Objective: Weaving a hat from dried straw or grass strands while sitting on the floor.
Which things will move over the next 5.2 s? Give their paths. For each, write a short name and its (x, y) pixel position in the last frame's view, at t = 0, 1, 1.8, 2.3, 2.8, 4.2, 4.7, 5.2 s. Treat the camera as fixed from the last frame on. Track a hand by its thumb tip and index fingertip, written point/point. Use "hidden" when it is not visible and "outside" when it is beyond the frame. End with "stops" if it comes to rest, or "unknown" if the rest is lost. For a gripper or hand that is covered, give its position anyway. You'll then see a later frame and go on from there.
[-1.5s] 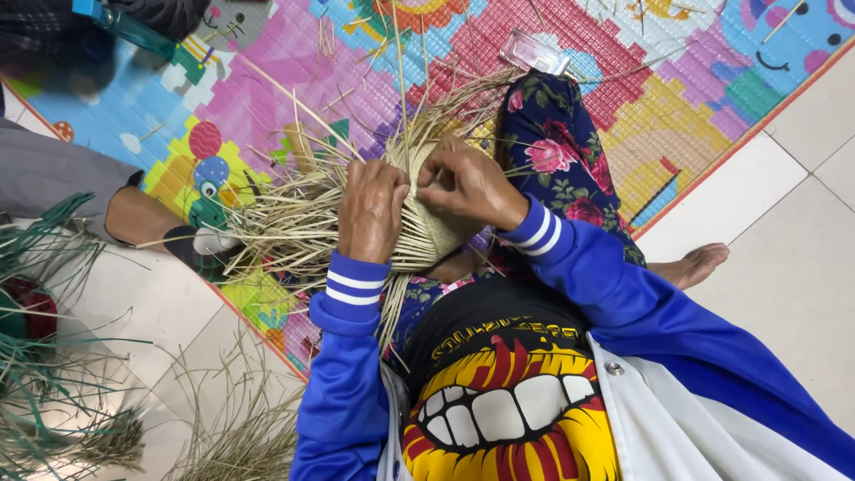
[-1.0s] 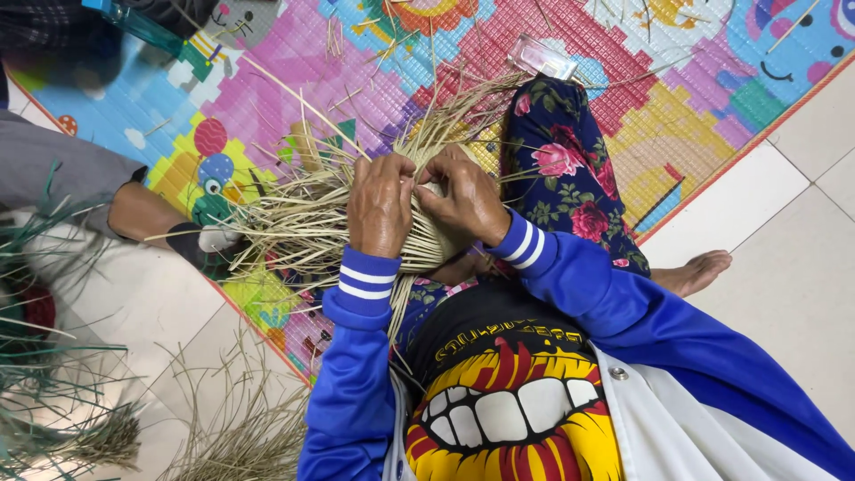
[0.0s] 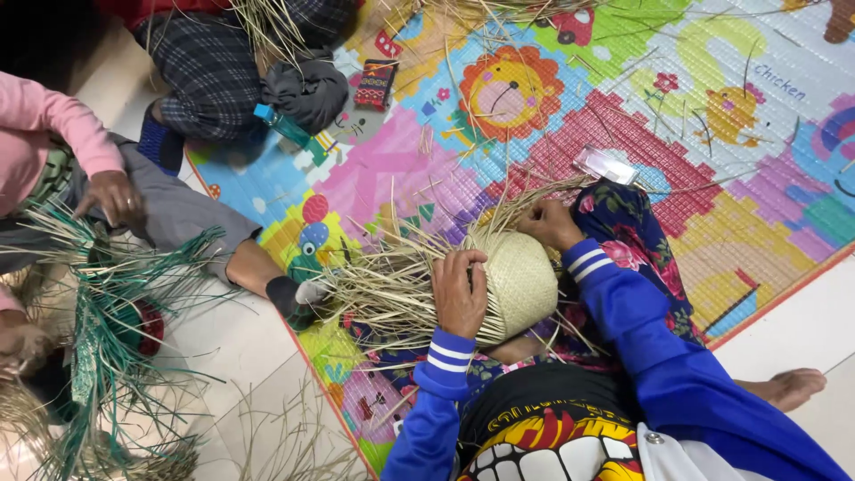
partly woven straw hat with loose strands: (497, 282) (479, 283) (495, 278) (495, 276) (487, 278) (504, 270) (508, 255) (480, 248)
left hand: (479, 266)/(485, 261) (461, 271)/(466, 253) (248, 290)/(238, 283) (432, 287)/(436, 279) (447, 222)/(465, 239) (483, 285)/(470, 263) (486, 260)/(485, 252) (383, 277)/(358, 269)
right hand: (518, 225)/(529, 224) (515, 234)/(524, 230) (526, 223)/(530, 219) (534, 236)/(525, 240) (510, 242)/(503, 235) (548, 266)/(549, 260) (550, 252)/(539, 252) (546, 252)/(551, 237)

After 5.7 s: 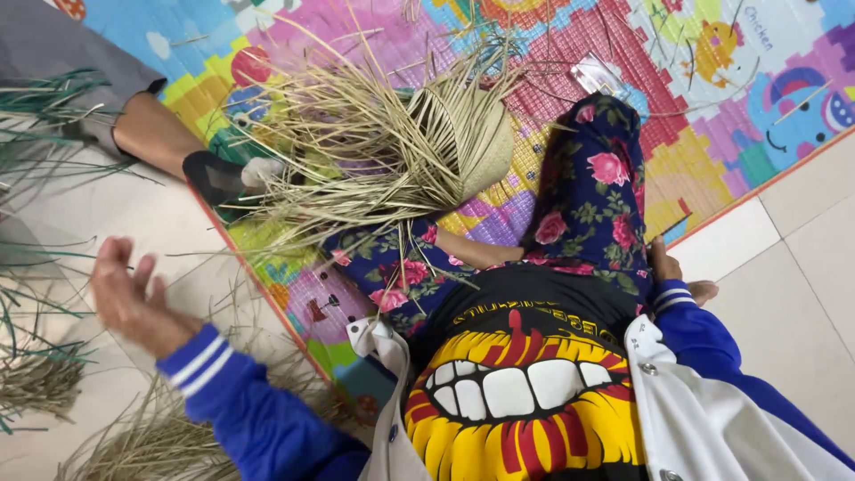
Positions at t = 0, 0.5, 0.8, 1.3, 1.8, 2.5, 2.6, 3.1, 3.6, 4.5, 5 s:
partly woven straw hat with loose strands: (454, 143) (454, 143) (454, 143) (454, 143) (454, 143) (454, 143) (454, 143) (454, 143) (454, 143) (454, 143) (401, 131)
left hand: (107, 266)/(116, 245) (469, 229)/(470, 217) (460, 202)/(457, 201) (387, 185)/(379, 166) (315, 295)/(284, 290) (331, 290)/(311, 281) (327, 294)/(308, 281) (309, 278)/(294, 265) (292, 273)/(294, 276) unknown
right hand: (659, 235)/(646, 256) (637, 198)/(622, 210) (624, 201)/(618, 224) (624, 222)/(622, 248) (603, 179)/(607, 185) (517, 147)/(530, 91) (515, 143)/(526, 88) (523, 160)/(536, 105) (576, 120)/(578, 96) (473, 151)/(478, 131) (462, 75)/(446, 84)

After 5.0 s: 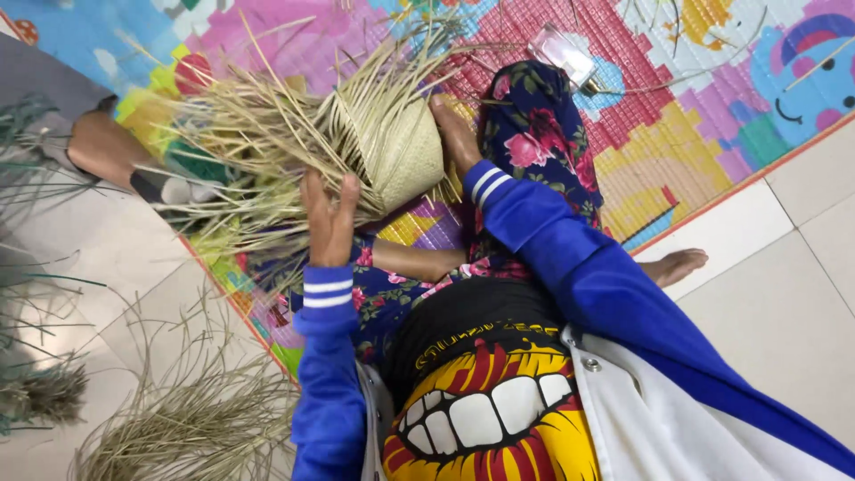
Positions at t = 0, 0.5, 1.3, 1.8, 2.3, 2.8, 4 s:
partly woven straw hat with loose strands: (385, 147) (412, 185) (417, 180) (415, 180) (412, 176) (414, 175) (422, 177)
left hand: (352, 181)/(314, 164) (376, 179)/(369, 173) (366, 162)/(365, 172) (352, 170)/(366, 173) (348, 237)/(341, 219) (406, 212)/(402, 207) (407, 221)/(399, 205)
right hand: (432, 96)/(419, 101) (443, 114)/(435, 125) (437, 121)/(437, 131) (428, 117)/(432, 130) (440, 109)/(433, 116) (421, 207)/(410, 184) (412, 221)/(394, 207)

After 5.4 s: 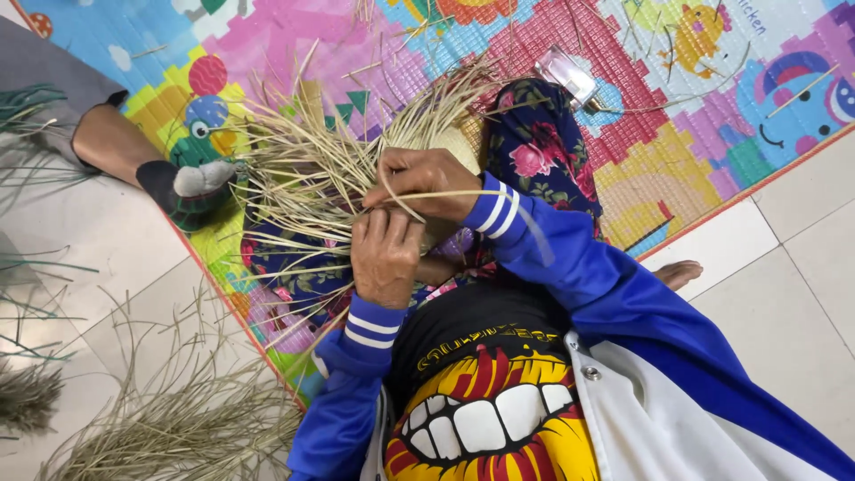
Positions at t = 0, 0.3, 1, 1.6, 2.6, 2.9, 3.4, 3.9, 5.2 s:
left hand: (419, 215)/(417, 226) (420, 212)/(410, 213) (420, 216)/(416, 212) (405, 199)/(383, 172) (416, 211)/(416, 203) (417, 212)/(415, 216) (410, 202)/(407, 197) (424, 204)/(411, 204) (421, 202)/(415, 197)
right hand: (379, 195)/(364, 198) (439, 151)/(437, 106) (422, 210)/(427, 208) (422, 202)/(421, 197) (426, 214)/(425, 210) (424, 178)/(423, 177) (387, 144)/(392, 135) (430, 170)/(423, 173) (422, 199)/(419, 193)

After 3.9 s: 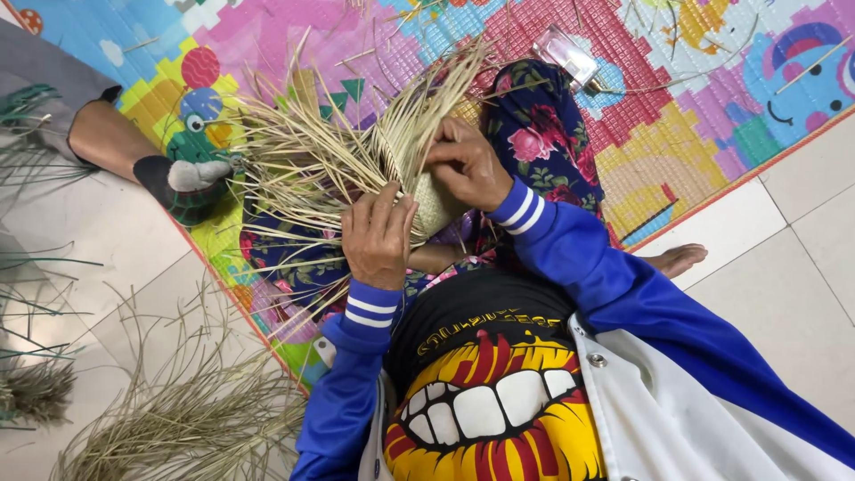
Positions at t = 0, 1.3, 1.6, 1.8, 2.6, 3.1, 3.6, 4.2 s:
right hand: (423, 163)/(417, 166) (417, 193)/(413, 187) (420, 186)/(414, 182) (421, 181)/(414, 179) (425, 185)/(418, 186) (422, 189)/(419, 186) (429, 178)/(422, 176) (420, 185)/(420, 181)

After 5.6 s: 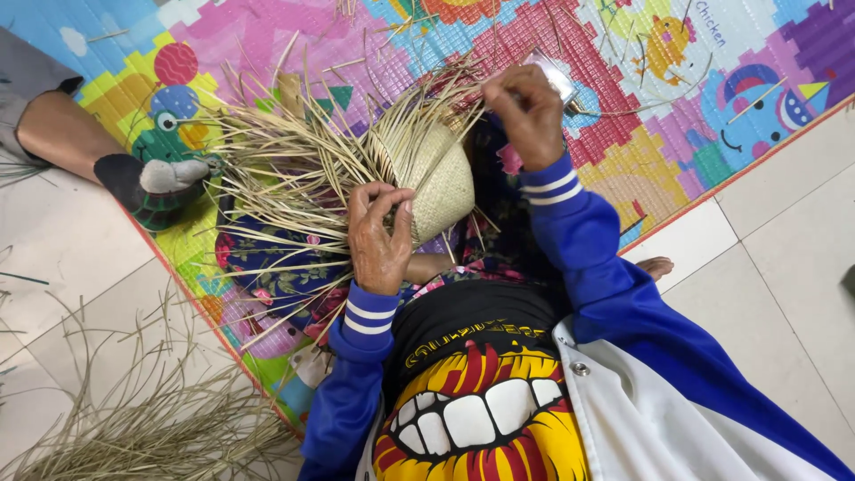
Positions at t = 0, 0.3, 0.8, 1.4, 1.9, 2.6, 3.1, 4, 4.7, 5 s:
left hand: (411, 206)/(410, 196) (408, 198)/(401, 186) (402, 197)/(392, 191) (400, 199)/(402, 194) (403, 200)/(395, 193) (401, 194)/(405, 198) (404, 190)/(391, 189) (399, 187)/(394, 185) (398, 187)/(393, 191) (401, 182)/(387, 170)
right hand: (484, 94)/(488, 97) (428, 178)/(423, 146) (429, 160)/(416, 151) (405, 196)/(408, 177) (406, 184)/(411, 180) (369, 178)/(367, 179) (440, 130)/(439, 125) (405, 173)/(402, 165) (359, 173)/(353, 173) (386, 121)/(396, 116)

